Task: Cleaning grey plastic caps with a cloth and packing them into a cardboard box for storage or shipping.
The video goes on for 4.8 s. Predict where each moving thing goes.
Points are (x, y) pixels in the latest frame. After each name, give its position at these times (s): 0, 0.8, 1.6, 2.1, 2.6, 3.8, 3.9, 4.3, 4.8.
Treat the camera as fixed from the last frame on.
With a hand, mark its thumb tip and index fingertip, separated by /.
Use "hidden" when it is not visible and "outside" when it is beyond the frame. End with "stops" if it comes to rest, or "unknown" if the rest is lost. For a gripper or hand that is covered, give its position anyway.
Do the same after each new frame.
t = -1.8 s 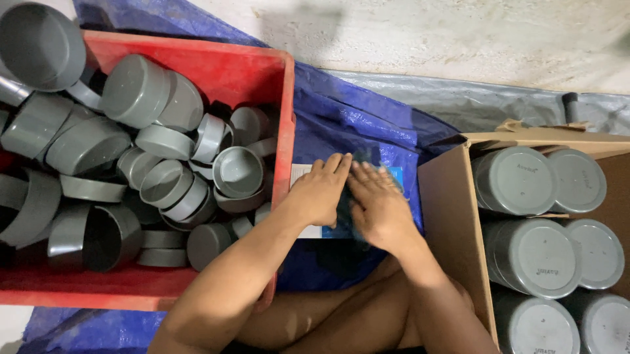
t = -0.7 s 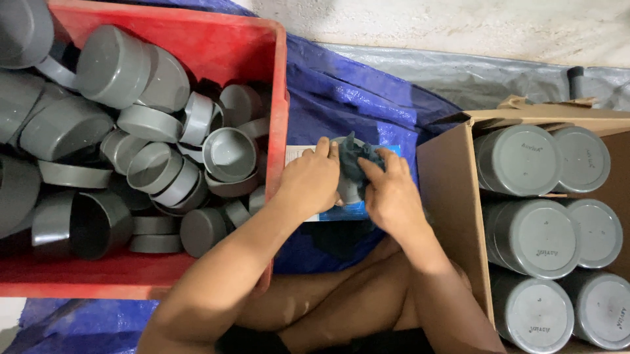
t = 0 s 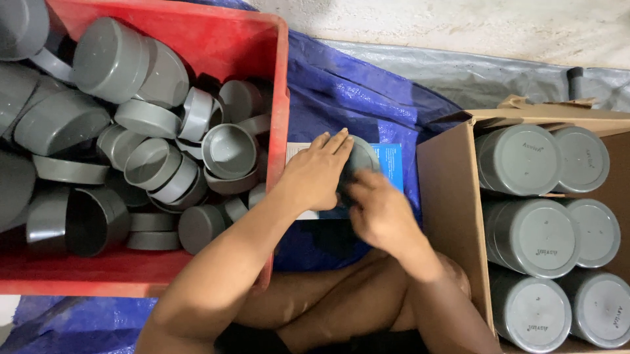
dark blue cloth: (352, 189) (380, 171) (375, 178) (369, 169) (369, 179) (360, 175) (360, 177) (354, 194) (372, 173)
left hand: (333, 197)/(348, 141) (337, 207)/(348, 141) (342, 221)/(352, 146) (335, 220)/(351, 143) (337, 219)/(347, 145) (331, 217)/(355, 146) (332, 217)/(353, 146) (333, 204)/(345, 149) (328, 213)/(336, 139)
right hand: (354, 209)/(347, 195) (400, 166)/(389, 151) (368, 170)/(382, 150) (368, 178)/(356, 154) (374, 187)/(366, 163) (357, 190)/(354, 171) (361, 197)/(352, 178) (348, 212)/(344, 187) (373, 176)/(370, 158)

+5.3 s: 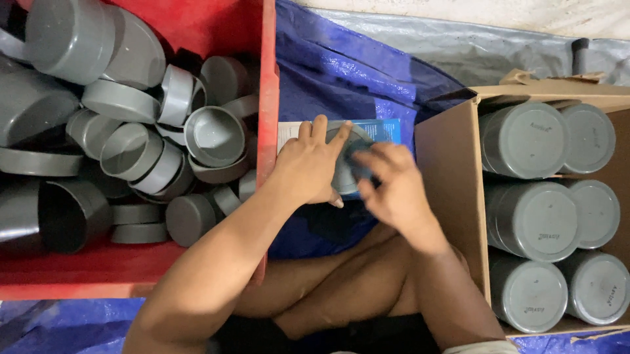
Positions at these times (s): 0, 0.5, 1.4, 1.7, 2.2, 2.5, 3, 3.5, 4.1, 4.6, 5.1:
dark blue cloth: (361, 161) (350, 180) (365, 162) (362, 161) (369, 157) (368, 159) (361, 161) (350, 175) (365, 164) (360, 163) (359, 162)
right hand: (360, 178)/(357, 159) (345, 201)/(341, 180) (367, 171)/(362, 152) (360, 171)/(356, 152) (367, 160)/(366, 142) (365, 163)/(366, 143) (357, 174)/(355, 154) (342, 192)/(338, 174) (363, 175)/(362, 155) (356, 175)/(353, 157) (355, 174)/(353, 157)

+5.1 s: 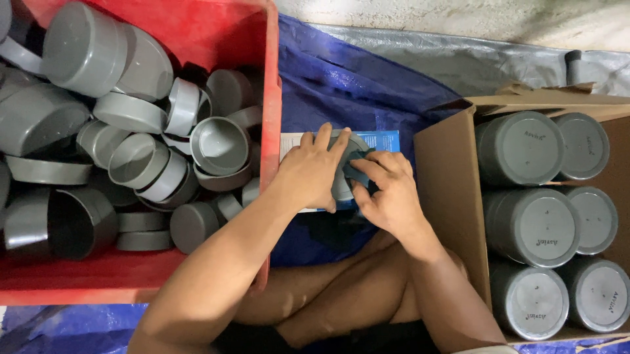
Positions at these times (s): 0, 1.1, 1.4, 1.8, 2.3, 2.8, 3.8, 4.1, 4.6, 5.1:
grey plastic cap: (341, 164) (355, 167) (356, 168) (347, 158) (350, 152) (356, 155) (367, 158) (357, 164) stops
dark blue cloth: (358, 169) (396, 161) (389, 158) (361, 167) (377, 159) (389, 155) (407, 149) (377, 147) (380, 148) (385, 144)
left hand: (329, 210)/(346, 132) (375, 188)/(339, 148) (382, 187)/(333, 153) (341, 197)/(336, 147) (347, 190)/(344, 129) (373, 180)/(344, 135) (353, 183)/(371, 144) (373, 181)/(367, 148) (367, 190)/(364, 148) (350, 199)/(347, 152)
right hand: (355, 181)/(353, 164) (394, 159)/(394, 144) (404, 158)/(395, 145) (382, 181)/(363, 156) (379, 161)/(380, 144) (408, 156)/(404, 141) (416, 145)/(416, 135) (390, 149)/(380, 137) (396, 144)/(390, 137) (402, 150)/(395, 141)

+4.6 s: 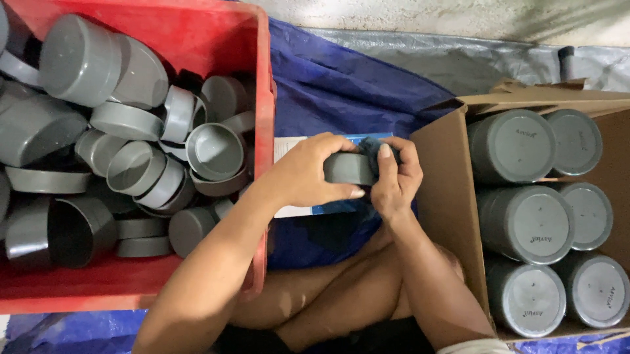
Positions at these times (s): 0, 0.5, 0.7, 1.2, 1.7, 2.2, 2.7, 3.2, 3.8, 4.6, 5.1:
grey plastic cap: (349, 168) (350, 168) (343, 164) (339, 167) (336, 168) (331, 170) (343, 161) (340, 170) (341, 162) (330, 189) (330, 190)
dark blue cloth: (373, 150) (377, 147) (364, 151) (362, 154) (358, 158) (347, 158) (382, 153) (363, 166) (358, 179) (352, 166) (346, 168)
left hand: (360, 193)/(357, 151) (344, 202)/(341, 156) (347, 189)/(347, 150) (339, 189)/(339, 156) (331, 188)/(333, 163) (335, 183)/(340, 160) (338, 162)/(353, 130) (336, 175)/(342, 142) (333, 165)/(348, 121) (331, 155)/(341, 152) (321, 157)/(332, 152)
right hand: (388, 147)/(383, 140) (394, 152)/(387, 143) (374, 158)/(371, 147) (373, 165)/(369, 151) (354, 176)/(359, 157) (345, 188)/(339, 166) (374, 166)/(381, 161) (360, 168)/(358, 164) (357, 175)/(363, 159) (347, 179)/(343, 171) (347, 179)/(349, 156)

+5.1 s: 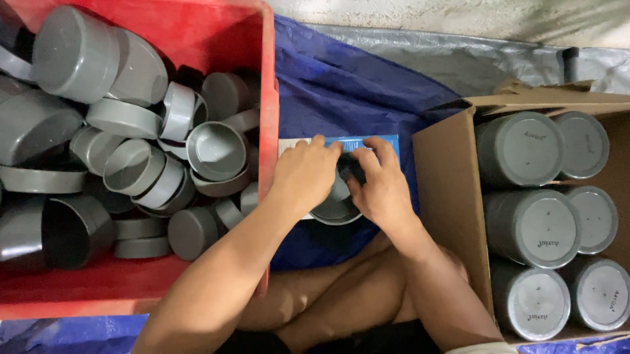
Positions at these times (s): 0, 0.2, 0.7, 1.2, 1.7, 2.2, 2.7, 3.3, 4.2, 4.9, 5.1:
right hand: (351, 179)/(354, 156) (353, 178)/(356, 170) (350, 180)/(351, 180) (343, 186)/(345, 181) (348, 182)/(348, 181) (351, 183)/(351, 174) (350, 178)/(353, 169) (351, 175)/(352, 165) (368, 186)/(368, 181) (358, 178)/(356, 174) (338, 203)/(341, 204)

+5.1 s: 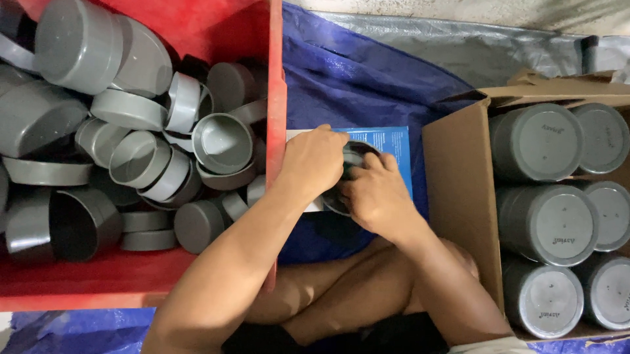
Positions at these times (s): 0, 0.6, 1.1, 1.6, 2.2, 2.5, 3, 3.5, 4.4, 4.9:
grey plastic cap: (349, 178) (350, 178) (347, 181) (349, 181) (349, 179) (347, 180) (344, 170) (353, 124) (358, 141) (350, 151)
dark blue cloth: (352, 172) (352, 181) (354, 161) (353, 179) (355, 175) (350, 170) (379, 159) (365, 177) (383, 191) (382, 179)
left hand: (332, 152)/(338, 154) (329, 150)/(345, 147) (331, 148)/(346, 152) (328, 152)/(348, 146) (327, 148)/(336, 150) (326, 149)/(336, 153) (336, 132)/(345, 129) (331, 116)/(352, 90) (365, 173)/(355, 120) (347, 195)/(341, 118)
right hand: (345, 197)/(349, 198) (362, 198)/(368, 199) (362, 172)/(361, 172) (366, 193)/(365, 195) (358, 198)/(365, 198) (349, 194)/(351, 198) (382, 153)/(386, 154) (378, 162)/(381, 131) (371, 166)/(389, 140) (372, 188)/(383, 130)

